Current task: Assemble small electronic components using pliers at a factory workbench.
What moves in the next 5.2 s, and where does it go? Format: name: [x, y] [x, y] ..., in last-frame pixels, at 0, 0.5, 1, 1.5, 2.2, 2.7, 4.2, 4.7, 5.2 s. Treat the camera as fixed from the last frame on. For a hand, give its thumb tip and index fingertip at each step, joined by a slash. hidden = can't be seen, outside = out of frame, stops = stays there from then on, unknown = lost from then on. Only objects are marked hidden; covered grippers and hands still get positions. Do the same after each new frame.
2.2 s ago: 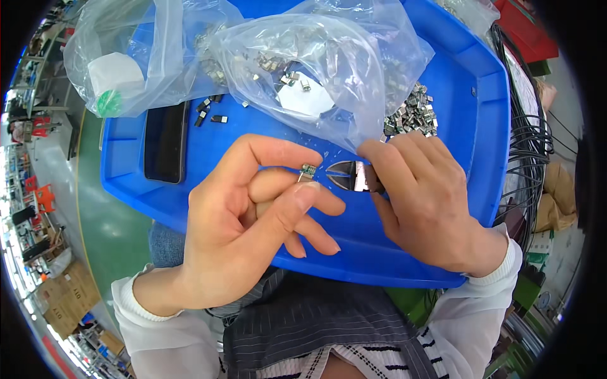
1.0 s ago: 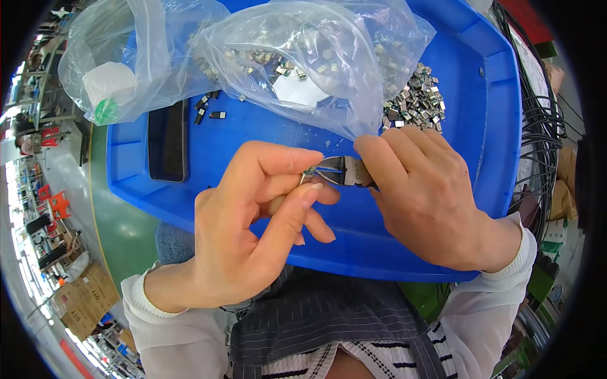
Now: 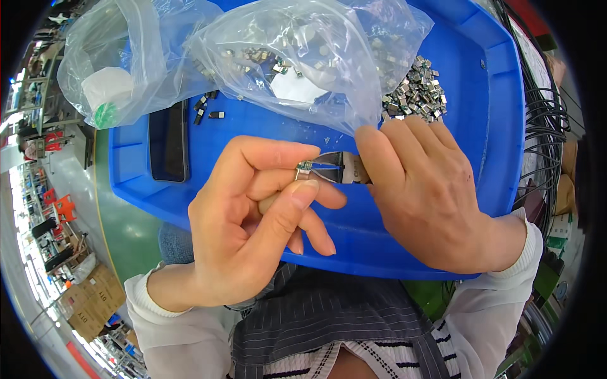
cutting pliers with black and blue handles: [349, 168] [348, 169] [347, 169] [346, 170] [344, 172] [343, 173] [343, 176] [364, 88] hidden
small metal USB connector: [303, 171] [302, 173] [300, 173] [301, 174] [299, 175] [302, 177] [285, 164] hidden hidden
large clear plastic bag with white label: [292, 66] [292, 66] [292, 66] [292, 66] [292, 66] [292, 66] [292, 66] [304, 59] outside
left hand: [302, 187]/[304, 150] [302, 187]/[300, 149] [299, 190]/[298, 151] [300, 187]/[298, 152] [298, 191]/[297, 154] [299, 193]/[298, 156] [286, 173]/[288, 141] [237, 71]/[230, 26] unknown
right hand: [379, 160]/[371, 143] [379, 163]/[369, 142] [378, 160]/[369, 139] [376, 159]/[369, 145] [375, 172]/[364, 153] [377, 170]/[366, 153] [373, 186]/[368, 168] [357, 117]/[379, 85] unknown

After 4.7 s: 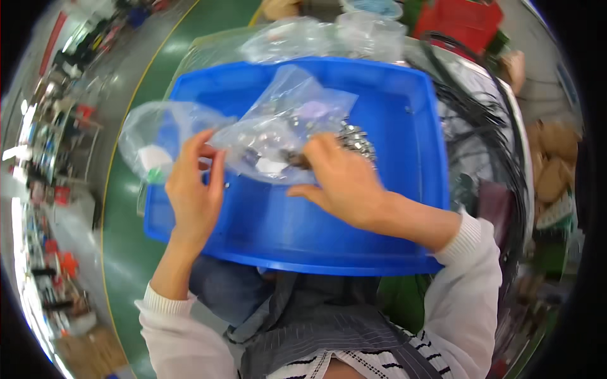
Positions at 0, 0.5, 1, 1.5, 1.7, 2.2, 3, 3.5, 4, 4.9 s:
cutting pliers with black and blue handles: [300, 160] outside [419, 24] [377, 92] [377, 103] [403, 147] [399, 143] [300, 200] [314, 213] [315, 193]
small metal USB connector: hidden [332, 188] [332, 188] [332, 188] [332, 188] [332, 188] [300, 191] [277, 192] [283, 198] [282, 183]
large clear plastic bag with white label: [266, 150] [281, 54] [243, 40] [212, 73] [247, 80] [242, 111] stops
left hand: [227, 162]/[221, 136] [220, 26]/[213, 34] [193, 17]/[186, 23] [176, 45]/[177, 42] [205, 53]/[202, 46] [237, 125]/[238, 101] [321, 201]/[327, 192] [276, 200]/[275, 192] [279, 204]/[279, 197] [279, 185]/[281, 179]
right hand: [301, 179]/[307, 156] [347, 8]/[350, 8] [397, 34]/[389, 39] [365, 105]/[357, 106] [364, 113]/[357, 115] [394, 160]/[394, 148] [389, 160]/[388, 155] [323, 209]/[315, 199] [334, 216]/[320, 200] [337, 195]/[324, 180]

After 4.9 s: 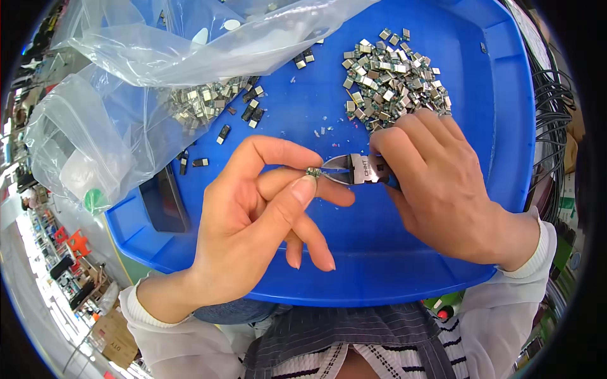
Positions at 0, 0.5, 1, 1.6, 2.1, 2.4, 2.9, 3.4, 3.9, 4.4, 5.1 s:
cutting pliers with black and blue handles: [362, 169] [363, 171] [357, 176] [353, 174] [351, 177] [350, 180] [346, 188] [346, 178] [344, 184] [352, 175] [357, 182]
small metal USB connector: [313, 173] [316, 175] [319, 183] [315, 180] [315, 184] [315, 185] [309, 183] [310, 188] [314, 202] [299, 185] [315, 188]
left hand: [307, 181]/[307, 154] [308, 186]/[304, 158] [313, 196]/[308, 163] [309, 195]/[304, 161] [308, 201]/[303, 167] [312, 200]/[306, 169] [301, 194]/[306, 164] [284, 187]/[315, 161] [290, 197]/[317, 174] [291, 193]/[299, 165] [306, 201]/[311, 168]
right hand: [395, 173]/[383, 154] [399, 170]/[388, 150] [395, 166]/[387, 153] [387, 162]/[385, 155] [384, 159]/[384, 155] [388, 165]/[387, 164] [373, 216]/[378, 194] [371, 172]/[374, 158] [372, 176]/[376, 169] [385, 177]/[373, 155] [389, 166]/[385, 155]

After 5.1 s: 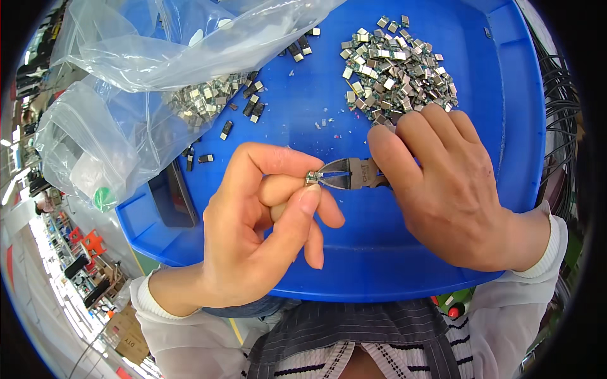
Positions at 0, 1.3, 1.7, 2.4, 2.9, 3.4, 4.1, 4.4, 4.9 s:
cutting pliers with black and blue handles: [361, 173] [355, 178] [360, 174] [354, 185] [354, 178] [357, 178] [360, 178] [360, 182] [355, 191]
left hand: [304, 193]/[310, 159] [297, 188]/[309, 164] [307, 186]/[312, 157] [301, 195]/[312, 166] [296, 189]/[308, 163] [305, 194]/[313, 165] [304, 191]/[315, 162] [310, 195]/[316, 170] [306, 197]/[314, 171]
right hand: [394, 157]/[389, 145] [386, 189]/[378, 172] [390, 162]/[387, 152] [385, 176]/[384, 167] [386, 165]/[381, 152] unknown

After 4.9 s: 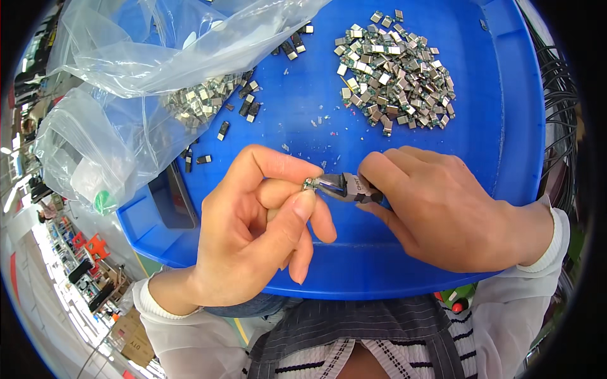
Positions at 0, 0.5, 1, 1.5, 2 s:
cutting pliers with black and blue handles: [355, 188] [358, 178] stops
small metal USB connector: [309, 185] [314, 182] [318, 186] stops
left hand: [304, 195]/[311, 168] [308, 193]/[311, 166] [317, 199]/[316, 169] [317, 198]/[317, 165] [314, 203]/[316, 166]
right hand: [388, 206]/[382, 186] [389, 162]/[387, 152] [393, 167]/[393, 161] [395, 163]/[394, 153] [393, 161]/[392, 154]

